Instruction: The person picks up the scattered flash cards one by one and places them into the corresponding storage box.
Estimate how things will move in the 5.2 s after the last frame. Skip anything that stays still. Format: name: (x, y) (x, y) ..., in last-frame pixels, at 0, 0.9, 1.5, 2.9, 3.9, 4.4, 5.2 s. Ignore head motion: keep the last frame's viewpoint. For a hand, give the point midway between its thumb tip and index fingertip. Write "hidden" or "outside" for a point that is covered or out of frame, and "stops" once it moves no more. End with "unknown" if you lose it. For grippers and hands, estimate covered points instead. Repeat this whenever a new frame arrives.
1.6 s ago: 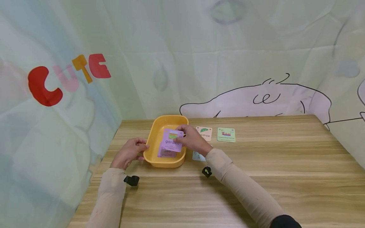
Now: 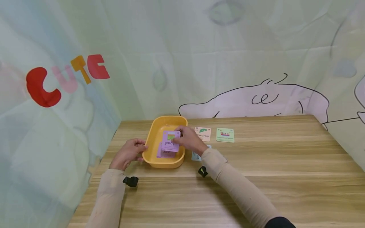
purple garden flash card: (171, 141) (169, 141) (169, 142) (170, 143) (166, 152) stops

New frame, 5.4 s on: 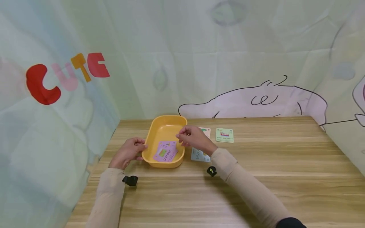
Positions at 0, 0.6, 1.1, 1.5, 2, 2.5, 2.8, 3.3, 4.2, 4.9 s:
right hand: (171, 136) (175, 137) (179, 137) (182, 139) (187, 137) (192, 135) (195, 134) (198, 133) (207, 128) (215, 127)

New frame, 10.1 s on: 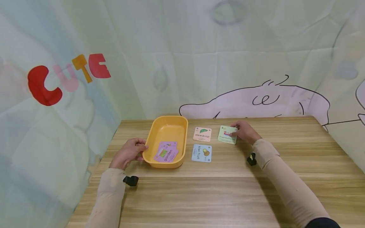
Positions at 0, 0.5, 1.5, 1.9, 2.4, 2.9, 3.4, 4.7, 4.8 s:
green dragon boat flash card: (228, 134) (227, 134) (227, 132) (228, 132) (228, 132) (227, 130) (226, 128) stops
right hand: (222, 132) (221, 131) (222, 129) (222, 128) (222, 127) (221, 125) (221, 123) stops

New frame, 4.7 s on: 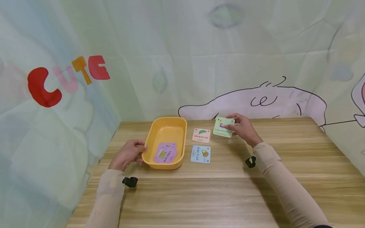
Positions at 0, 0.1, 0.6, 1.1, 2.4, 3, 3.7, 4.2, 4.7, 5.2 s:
green dragon boat flash card: (224, 127) (224, 127) (223, 127) (222, 126) (216, 127) (211, 129) (206, 130) (201, 131) (197, 133) (193, 135)
right hand: (218, 122) (218, 122) (217, 122) (216, 121) (210, 122) (206, 124) (200, 125) (195, 126) (191, 127) (188, 129)

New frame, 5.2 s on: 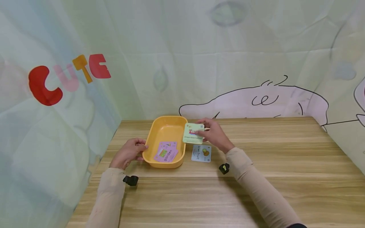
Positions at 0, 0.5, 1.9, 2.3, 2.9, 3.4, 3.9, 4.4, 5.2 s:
green dragon boat flash card: (193, 134) (190, 135) (184, 137) (181, 138) (179, 139) (179, 139) (178, 140) (176, 140) (174, 141)
right hand: (188, 128) (185, 130) (179, 132) (177, 133) (174, 134) (173, 135) (173, 135) (171, 135) (169, 137)

